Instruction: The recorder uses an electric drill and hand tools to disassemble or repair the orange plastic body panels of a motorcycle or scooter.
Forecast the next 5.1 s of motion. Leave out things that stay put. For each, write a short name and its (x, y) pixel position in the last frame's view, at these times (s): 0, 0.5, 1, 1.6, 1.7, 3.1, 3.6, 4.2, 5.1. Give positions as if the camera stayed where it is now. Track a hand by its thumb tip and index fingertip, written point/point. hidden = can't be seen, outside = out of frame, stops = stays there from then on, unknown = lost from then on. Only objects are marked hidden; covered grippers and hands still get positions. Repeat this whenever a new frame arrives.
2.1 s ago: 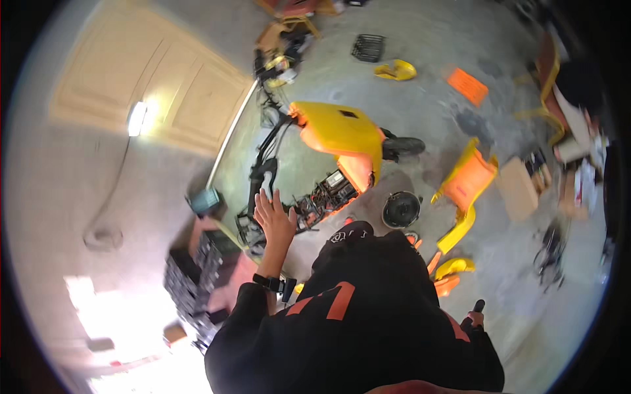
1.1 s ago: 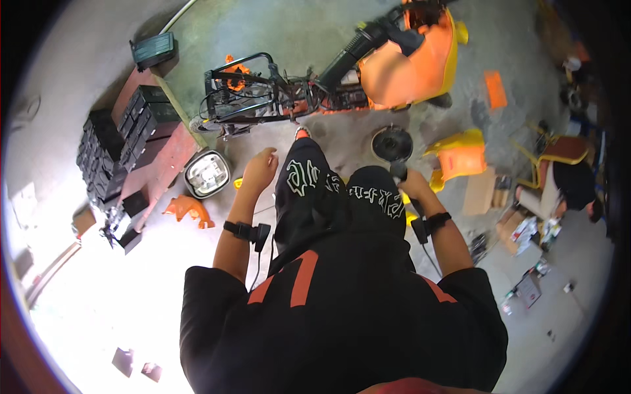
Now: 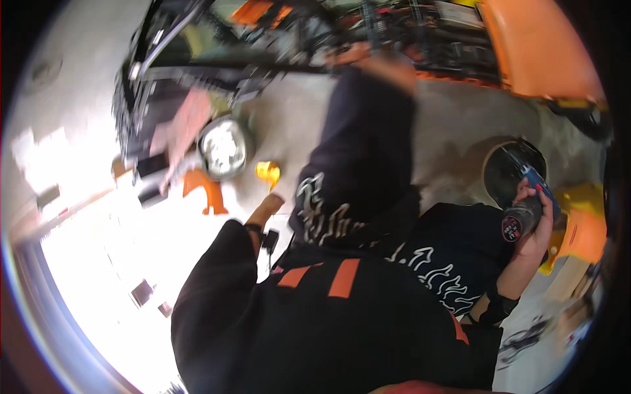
blue cordless drill: (529, 195) (511, 196) (488, 197) (497, 154) (506, 165) (557, 255) (552, 272) (553, 261) (554, 255)
small yellow plastic collar cover: (267, 172) (267, 172) (273, 172) (175, 180) (311, 250) hidden hidden hidden hidden
left hand: (282, 203)/(281, 204) (297, 203)/(283, 202) (278, 172)/(279, 172) (118, 108)/(153, 105) (147, 39)/(209, 70) unknown
right hand: (541, 191)/(524, 178) (516, 187)/(511, 183) (497, 181)/(498, 178) (510, 136)/(487, 133) (534, 148)/(496, 142) (566, 271)/(554, 240) (549, 292)/(551, 264) (547, 278)/(552, 254) (549, 267)/(557, 244)

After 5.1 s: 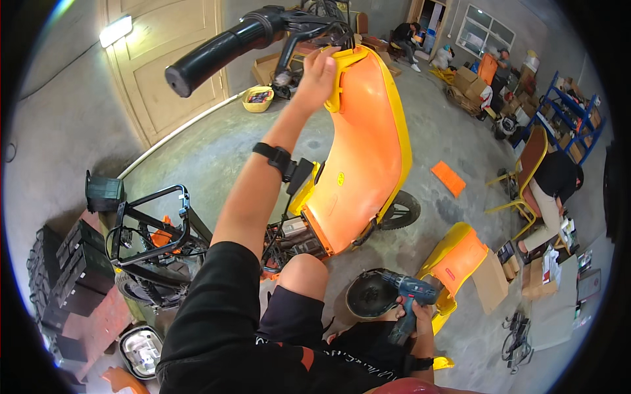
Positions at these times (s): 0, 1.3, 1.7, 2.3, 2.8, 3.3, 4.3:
small yellow plastic collar cover: (338, 75) (341, 73) (347, 68) (320, 63) (319, 60) (345, 87) (330, 81)
left hand: (335, 61)/(335, 48) (312, 55)/(316, 47) (342, 69)/(341, 62) (372, 67)/(369, 49) (373, 65)/(371, 51) (345, 68)/(334, 56) (347, 57)/(342, 51)

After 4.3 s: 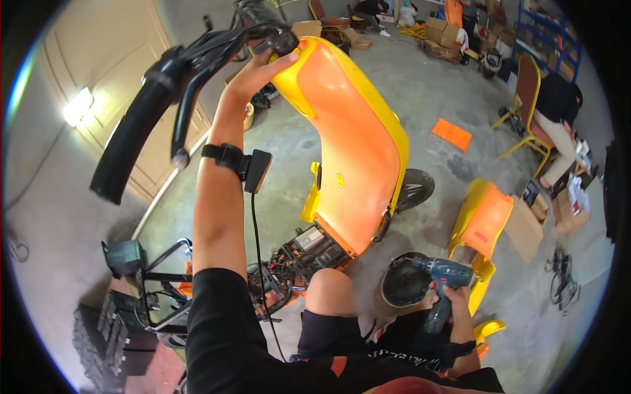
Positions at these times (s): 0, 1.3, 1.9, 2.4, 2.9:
small yellow plastic collar cover: (293, 84) (306, 81) (288, 76) stops
black scooter handlebar: (232, 41) (232, 41) (158, 84) (214, 60) (249, 51)
left hand: (294, 56)/(290, 49) (279, 84)/(278, 73) (88, 157)/(129, 101) outside outside
right hand: (445, 287)/(448, 268) (456, 279)/(452, 272) (448, 281)/(446, 271) (448, 285)/(445, 275) (445, 291)/(445, 278)

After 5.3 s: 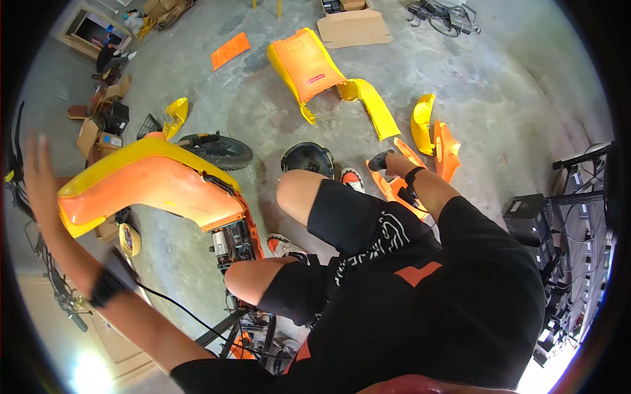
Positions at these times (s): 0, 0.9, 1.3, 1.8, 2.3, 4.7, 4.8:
blue cordless drill: (380, 162) (345, 138) (351, 143) stops
curved yellow plastic cowl: (422, 123) (422, 123) (422, 123) (412, 120) (386, 142) hidden hidden
black and white wired display unit: hidden hidden hidden hidden hidden (147, 297) (169, 240)
right hand: (390, 171)/(390, 166) (359, 152)/(355, 133) (379, 137)/(378, 128) (420, 136)/(420, 138) (394, 149)/(396, 149) (309, 185)/(292, 170) (280, 189)/(258, 172)

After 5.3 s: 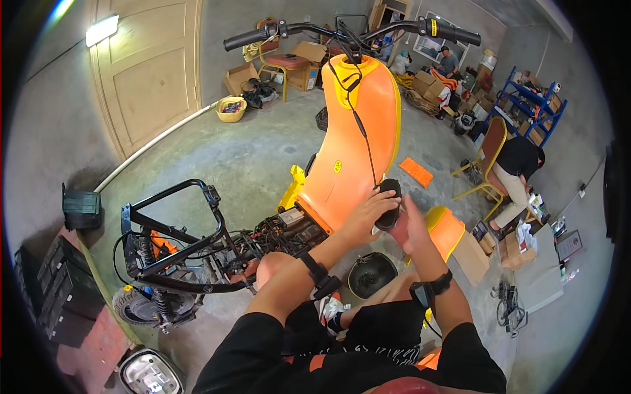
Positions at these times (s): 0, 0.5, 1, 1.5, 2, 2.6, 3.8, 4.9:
orange plastic dashboard housing: (435, 356) (435, 356) (435, 356) (435, 356) (435, 356) (435, 356) (448, 351) (320, 176)
black and white wired display unit: (388, 205) (373, 191) (359, 211) (334, 196) (326, 201) (315, 202) (341, 201) (288, 186)
left hand: (384, 223)/(397, 204) (346, 185)/(355, 185) (354, 194)/(365, 195) (334, 184)/(346, 184) (328, 192)/(337, 189) (317, 192)/(327, 191) (329, 191)/(348, 190) (282, 181)/(280, 174)
right hand: (408, 197)/(392, 192) (387, 186)/(385, 173) (382, 240)/(385, 221) (404, 343)/(408, 348) (402, 347)/(401, 345) (403, 350)/(411, 349) (454, 343)/(458, 343) (343, 218)/(342, 213)

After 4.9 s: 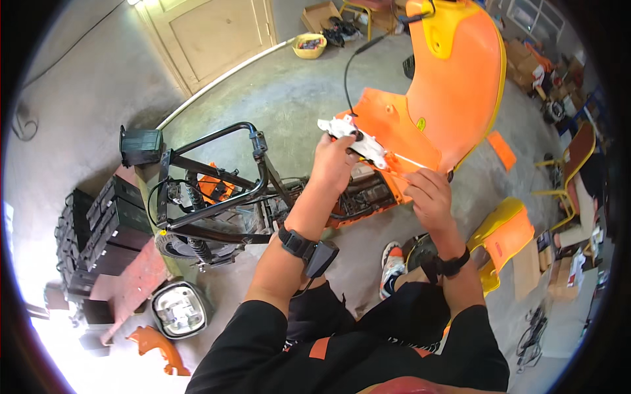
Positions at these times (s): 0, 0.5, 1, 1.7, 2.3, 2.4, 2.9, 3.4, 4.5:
orange plastic dashboard housing: (394, 138) (376, 121) (377, 120) (405, 130) (407, 130) (407, 130) (407, 128) (409, 131) (417, 132)
black and white wired display unit: (355, 140) (341, 136) (355, 126) (385, 135) (385, 136) (385, 136) (384, 136) (383, 136) (390, 130)
left hand: (348, 133)/(348, 124) (331, 127)/(329, 125) (352, 122)/(345, 105) (382, 121)/(373, 112) (391, 122)/(385, 112) (391, 122)/(385, 112) (385, 123)/(379, 112) (385, 122)/(378, 111) (401, 139)/(387, 110)
right hand: (413, 195)/(413, 190) (391, 187)/(394, 183) (411, 168)/(429, 141) (415, 164)/(423, 132) (422, 163)/(419, 139) (422, 164)/(418, 141) (422, 163)/(416, 143) (419, 168)/(418, 145) (432, 163)/(424, 144)

